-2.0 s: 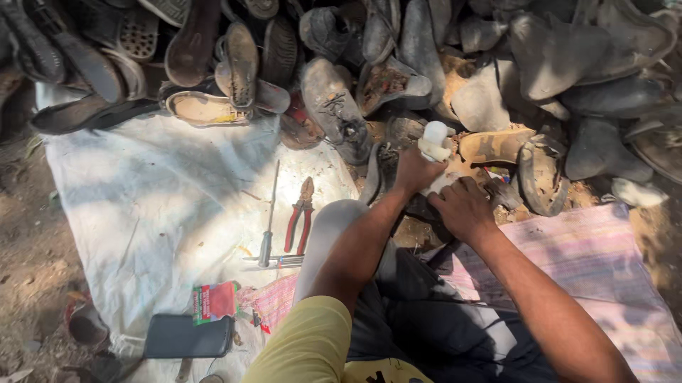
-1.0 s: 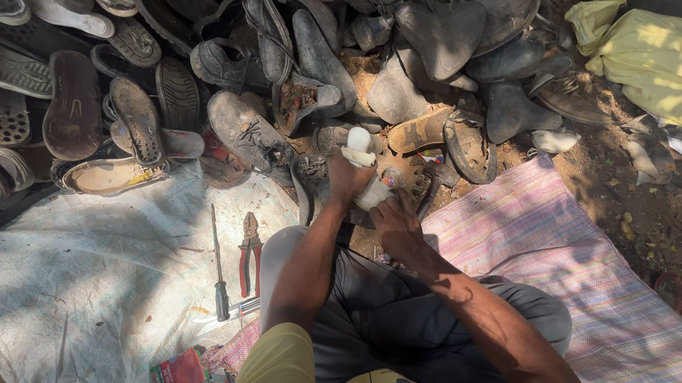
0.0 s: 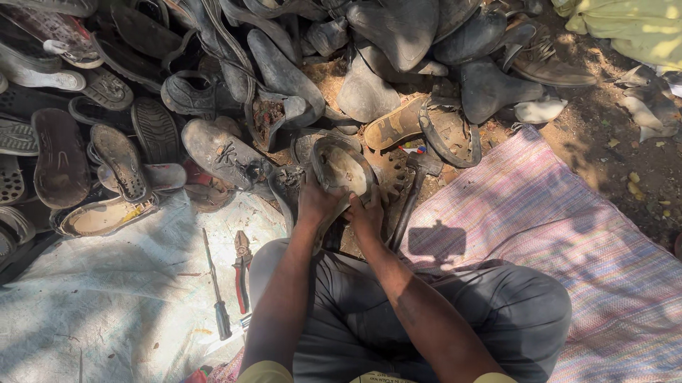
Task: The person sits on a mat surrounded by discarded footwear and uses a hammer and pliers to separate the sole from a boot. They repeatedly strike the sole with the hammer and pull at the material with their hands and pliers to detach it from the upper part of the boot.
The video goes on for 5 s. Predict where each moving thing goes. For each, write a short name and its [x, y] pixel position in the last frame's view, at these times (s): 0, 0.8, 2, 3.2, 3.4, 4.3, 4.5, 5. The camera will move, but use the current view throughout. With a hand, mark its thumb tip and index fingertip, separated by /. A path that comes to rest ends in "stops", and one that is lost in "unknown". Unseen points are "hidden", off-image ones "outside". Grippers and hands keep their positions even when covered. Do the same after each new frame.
white plastic bicycle saddle shell: [332, 197] [327, 189] [328, 196] [330, 182] [329, 178] [350, 141] [348, 133] [351, 122]
dark saddle cover with tan foam: [343, 170] [353, 161] [347, 154] [357, 168] [352, 155] [402, 126] stops
red-handled pliers: [243, 266] [243, 266] [245, 264] [231, 188] [374, 175] [402, 186] [413, 170] [422, 137]
left hand: [339, 184]/[311, 162] [331, 163]/[330, 160] [334, 172]/[325, 161] [337, 174]/[330, 165] [335, 168]/[327, 158] [385, 142]/[382, 140] [387, 140]/[385, 143] [389, 131]/[388, 132]
right hand: [354, 198]/[372, 186] [367, 190]/[362, 182] [227, 281]/[237, 269] [242, 210]/[247, 222] [381, 186]/[369, 183] [408, 202]/[407, 194] [417, 175]/[421, 171] [406, 169]/[409, 152]

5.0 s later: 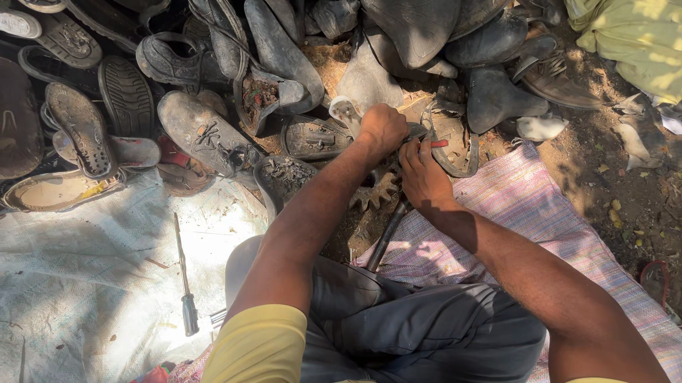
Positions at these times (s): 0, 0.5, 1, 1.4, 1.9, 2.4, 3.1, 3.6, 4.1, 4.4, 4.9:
white plastic bicycle saddle shell: [352, 117] [343, 99] [393, 121] [402, 120] [341, 121] [342, 143] [323, 130] [329, 128] [328, 126] [326, 123] [327, 119]
dark saddle cover with tan foam: [410, 133] [402, 141] [393, 150] [394, 151] [385, 134] [391, 144] [366, 143] [368, 144] [369, 141] [367, 137] [364, 137]
red-handled pliers: [428, 145] [402, 120] [426, 152] [431, 160] [398, 215] [404, 205] [434, 210] [423, 215] [413, 218] stops
dark-handled hammer: [394, 221] [394, 221] [394, 221] [394, 221] [394, 221] [394, 221] [394, 221] [394, 221] [408, 208] [414, 202] [428, 186]
left hand: [393, 134]/[391, 133] [391, 110]/[389, 108] [377, 144]/[373, 136] [377, 146]/[379, 129] [343, 140]/[342, 133] [346, 161]/[340, 161] [327, 153]/[323, 144] [332, 154]/[328, 140] [333, 153]/[326, 144] [331, 151]/[325, 143] [328, 146]/[325, 134]
right hand: [408, 180]/[413, 162] [407, 167]/[407, 156] [409, 171]/[413, 159] [410, 175]/[416, 166] [386, 234]/[384, 223] [382, 212]/[373, 198] [417, 221]/[430, 216] [412, 212]/[422, 206] [382, 233]/[405, 221] [408, 209]/[404, 210] [412, 210]/[411, 221]

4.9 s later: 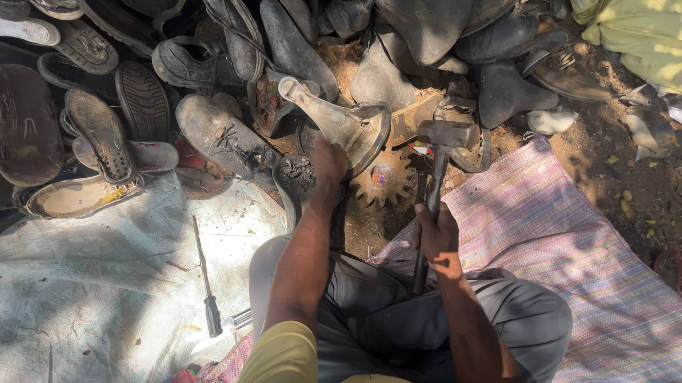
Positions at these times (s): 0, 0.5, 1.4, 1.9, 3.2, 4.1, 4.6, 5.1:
white plastic bicycle saddle shell: [332, 120] [331, 119] [335, 110] [337, 115] [340, 113] [340, 114] [325, 120] [358, 126]
dark saddle cover with tan foam: [369, 137] [366, 133] [378, 122] [378, 126] [380, 127] [380, 119] [370, 124] [395, 147]
dark-handled hammer: [436, 183] [401, 206] [416, 194] [389, 198] [591, 197] [395, 176] [427, 207] [409, 205]
left hand: [333, 147]/[330, 135] [335, 143]/[333, 128] [341, 137]/[343, 138] [337, 139]/[341, 132] [343, 136]/[344, 132] [345, 135]/[343, 130] [337, 138]/[338, 133] [354, 141]/[351, 143]
right hand: [419, 207]/[418, 218] [400, 221]/[402, 233] [414, 219]/[411, 234] [392, 208]/[401, 217] [537, 207]/[527, 185] [409, 194]/[415, 202] [419, 209]/[418, 225] [381, 182]/[375, 168]

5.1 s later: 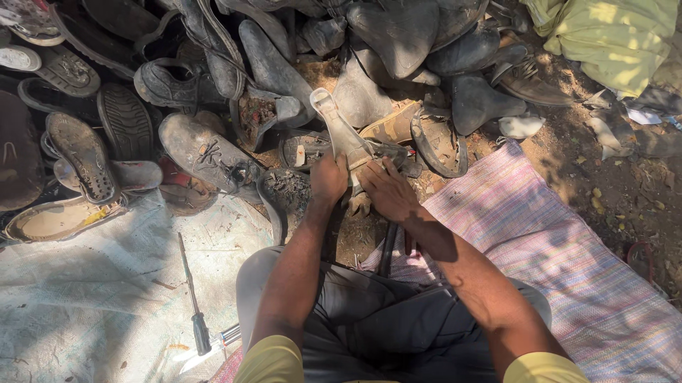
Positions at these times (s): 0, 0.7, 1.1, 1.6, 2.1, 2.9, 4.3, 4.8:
white plastic bicycle saddle shell: [345, 138] [341, 125] [341, 122] [339, 120] [340, 130] [354, 139] [354, 123] [366, 131]
dark saddle cover with tan foam: [382, 157] [372, 159] [374, 157] [375, 156] [371, 164] [370, 167] [362, 165] [362, 166]
left hand: [342, 153]/[339, 154] [338, 136]/[330, 139] [338, 137]/[328, 141] [337, 137]/[329, 142] [339, 141]/[329, 143] [332, 163]/[332, 150] [328, 153]/[325, 147] [331, 174]/[325, 159]
right hand: [370, 191]/[364, 178] [354, 199]/[360, 191] [343, 196]/[351, 184] [337, 193]/[345, 182] [346, 200]/[346, 199] [370, 198]/[368, 178] [362, 197]/[360, 192] [383, 189]/[382, 173]

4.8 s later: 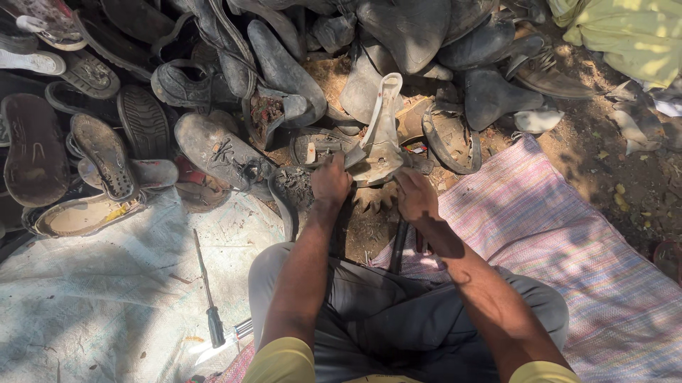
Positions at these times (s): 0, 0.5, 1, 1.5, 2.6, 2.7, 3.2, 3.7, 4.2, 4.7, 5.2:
white plastic bicycle saddle shell: [382, 130] [364, 133] [403, 151] [390, 164] [340, 166] [342, 166] [310, 171] [287, 111] [335, 114] stops
dark saddle cover with tan foam: [378, 165] [374, 170] [396, 191] [398, 206] [383, 192] [388, 191] [378, 194] [389, 181] [391, 149] [385, 156] [252, 208]
rusty metal gear: [374, 195] [374, 195] [374, 195] [374, 195] [374, 195] [374, 195] [374, 195] [374, 195] [374, 195] [413, 189] [378, 187]
left hand: [348, 173]/[342, 158] [341, 160]/[335, 158] [362, 178]/[359, 164] [372, 217]/[364, 205] [372, 179]/[378, 191] [375, 183]/[380, 194] [324, 162]/[330, 162] [322, 109]/[324, 113] [402, 168]/[382, 145] [353, 165]/[355, 137] [217, 221]/[234, 224]
right hand: [399, 187]/[399, 171] [390, 195]/[394, 194] [416, 189]/[443, 169] [415, 190]/[424, 184] [402, 195]/[407, 188] [407, 191]/[410, 185] [412, 194]/[407, 181] [429, 183]/[434, 185] [395, 192]/[386, 207] [371, 214]/[367, 217] [378, 200]/[374, 207]

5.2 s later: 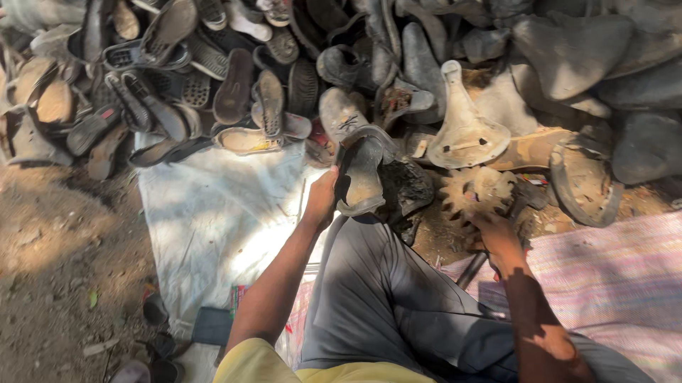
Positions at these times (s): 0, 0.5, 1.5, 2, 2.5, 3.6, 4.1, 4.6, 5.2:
white plastic bicycle saddle shell: [464, 126] [464, 126] [478, 138] [507, 223] hidden hidden hidden hidden hidden
dark saddle cover with tan foam: [362, 172] [50, 191] hidden hidden hidden hidden hidden hidden hidden
rusty metal gear: [477, 195] [456, 179] [499, 202] [498, 199] [498, 199] [498, 199] hidden hidden hidden
dark ribbed rubber piece: [418, 144] [418, 144] [418, 144] [418, 144] [418, 144] [455, 148] [502, 201] [490, 209] [487, 206]
left hand: [334, 170]/[344, 179] [87, 219]/[77, 224] [447, 160]/[444, 165] [441, 189]/[449, 204] [450, 186]/[452, 190] [445, 148]/[439, 150] [485, 214]/[495, 204] [484, 201]/[485, 197] [484, 197]/[476, 194]
right hand: [473, 215]/[466, 221] [470, 204]/[472, 211] [491, 237]/[503, 230] [558, 238]/[546, 231] [611, 260]/[613, 252] [494, 269]/[502, 246] [519, 226]/[535, 215] [502, 234]/[507, 234] [485, 238]/[492, 234]

